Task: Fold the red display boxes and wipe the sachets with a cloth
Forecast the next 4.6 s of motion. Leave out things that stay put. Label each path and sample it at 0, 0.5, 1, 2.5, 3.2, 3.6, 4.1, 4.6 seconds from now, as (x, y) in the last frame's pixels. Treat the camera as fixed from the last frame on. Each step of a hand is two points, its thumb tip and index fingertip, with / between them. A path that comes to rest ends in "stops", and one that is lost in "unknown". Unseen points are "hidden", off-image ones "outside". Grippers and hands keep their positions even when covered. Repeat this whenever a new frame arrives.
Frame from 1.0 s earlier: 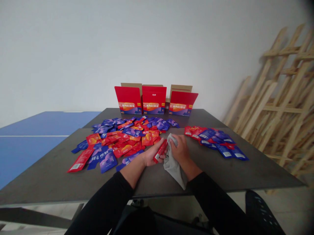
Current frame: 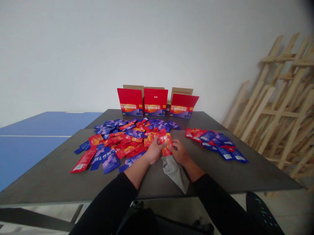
grey cloth: (175, 172) (175, 172) (175, 172) (175, 172) (173, 170) (173, 167) (171, 169) (177, 164)
red sachet: (166, 144) (195, 135) (204, 135) (200, 135) stops
red sachet: (152, 137) (152, 137) (152, 137) (153, 136) (158, 141) (156, 142) (164, 153) (165, 152)
left hand: (169, 143)/(165, 136) (173, 154)/(172, 144) (173, 154)/(172, 144) (172, 155)/(174, 147) (151, 134)/(162, 134) (155, 134)/(161, 137) (165, 140)/(172, 148) (166, 142)/(172, 147)
right hand: (169, 146)/(168, 148) (197, 135)/(196, 138) (204, 135)/(204, 139) (155, 137)/(161, 139) (168, 148)/(169, 143) (175, 149)/(174, 143) (167, 148)/(166, 142) (178, 140)/(178, 136)

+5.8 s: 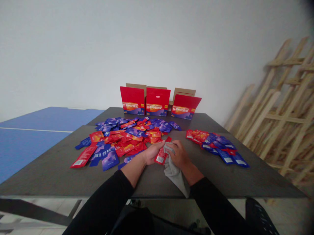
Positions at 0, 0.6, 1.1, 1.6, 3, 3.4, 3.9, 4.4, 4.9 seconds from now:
red sachet: (162, 153) (159, 148) (160, 157) (158, 149) (210, 138) (212, 139) stops
red sachet: hidden hidden hidden hidden (154, 133) (154, 133) (154, 133) (156, 132) (157, 142)
left hand: (166, 141)/(169, 146) (160, 136)/(166, 143) (163, 139)/(167, 152) (163, 139)/(169, 143) (170, 145)/(172, 143) (172, 148)/(173, 143) (175, 156)/(176, 148) (172, 150)/(173, 146) (151, 133)/(161, 134)
right hand: (167, 149)/(166, 145) (172, 146)/(171, 140) (166, 150)/(165, 144) (172, 144)/(173, 141) (212, 141)/(211, 134) (204, 137)/(208, 135) (161, 133)/(162, 136) (161, 129)/(164, 132) (166, 145)/(165, 151)

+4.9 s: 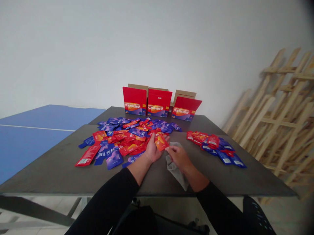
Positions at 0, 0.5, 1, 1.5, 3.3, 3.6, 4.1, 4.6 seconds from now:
grey cloth: (177, 170) (176, 166) (172, 169) (175, 164) (171, 169) (174, 166) (174, 162) (175, 171)
red sachet: (160, 142) (160, 142) (165, 141) (165, 152) (163, 144) (163, 152) (160, 141) (162, 142)
left hand: (154, 133)/(164, 134) (154, 132)/(165, 134) (163, 136)/(170, 144) (168, 141)/(171, 150) (166, 139)/(168, 145) (170, 143)/(168, 150) (160, 137)/(163, 137) (160, 135)/(168, 138)
right hand: (168, 145)/(167, 151) (175, 146)/(175, 141) (162, 156)/(160, 150) (175, 141)/(175, 137) (164, 156)/(161, 150) (174, 143)/(174, 138) (178, 140)/(179, 137) (165, 154)/(162, 149)

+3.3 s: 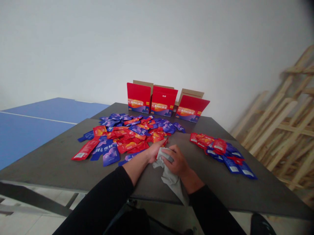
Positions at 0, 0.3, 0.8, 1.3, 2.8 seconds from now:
grey cloth: (170, 174) (173, 170) (173, 166) (174, 176) (173, 169)
red sachet: (163, 144) (162, 154) (160, 141) (162, 143) (163, 157)
left hand: (167, 140)/(169, 146) (171, 144)/(169, 152) (161, 137)/(164, 137) (162, 134)/(169, 139) (173, 145)/(170, 154)
right hand: (163, 158)/(161, 151) (176, 144)/(176, 139) (180, 142)/(181, 138) (165, 156)/(163, 151) (176, 144)/(176, 139)

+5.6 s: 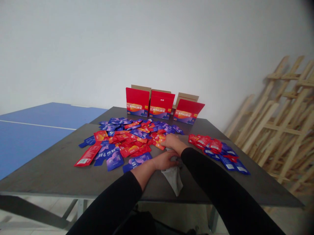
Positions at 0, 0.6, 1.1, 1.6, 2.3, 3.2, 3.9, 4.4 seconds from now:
grey cloth: (173, 175) (173, 175) (175, 166) (173, 171) (177, 162) (175, 162) (173, 166) (174, 162)
red sachet: (160, 140) (165, 146) (160, 143) (167, 144) (165, 149) (163, 149) (165, 155) (161, 145)
left hand: (179, 164)/(184, 159) (159, 136)/(170, 140) (154, 133)/(164, 136) (165, 138)/(175, 148) (163, 137)/(173, 144) (164, 138)/(170, 145) (169, 145)/(171, 154) (162, 139)/(165, 139)
right hand: (161, 144)/(166, 139) (166, 150)/(168, 147) (178, 150)/(177, 143) (170, 156)/(163, 151) (182, 146)/(182, 138) (179, 150)/(176, 141) (177, 148)/(175, 141) (181, 145)/(181, 138)

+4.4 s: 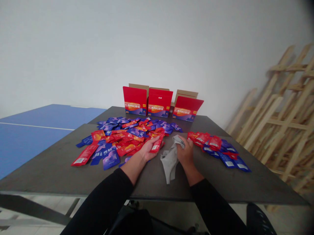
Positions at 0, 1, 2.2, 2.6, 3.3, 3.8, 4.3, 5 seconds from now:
grey cloth: (170, 160) (172, 164) (171, 163) (166, 169) stops
red sachet: (158, 144) (163, 154) (162, 151) (162, 144) (205, 135) (207, 139) (214, 142) (214, 142)
left hand: (159, 138)/(162, 137) (166, 142)/(172, 150) (167, 143)/(170, 146) (158, 134)/(166, 135) (176, 158)/(178, 149) (176, 159)/(180, 154) (175, 161)/(180, 158) (176, 161)/(181, 157)
right hand: (178, 143)/(178, 136) (175, 145)/(174, 138) (175, 145)/(176, 139) (169, 147)/(168, 152) (207, 135)/(206, 142) (207, 135)/(207, 138) (178, 134)/(179, 134) (187, 127)/(186, 126)

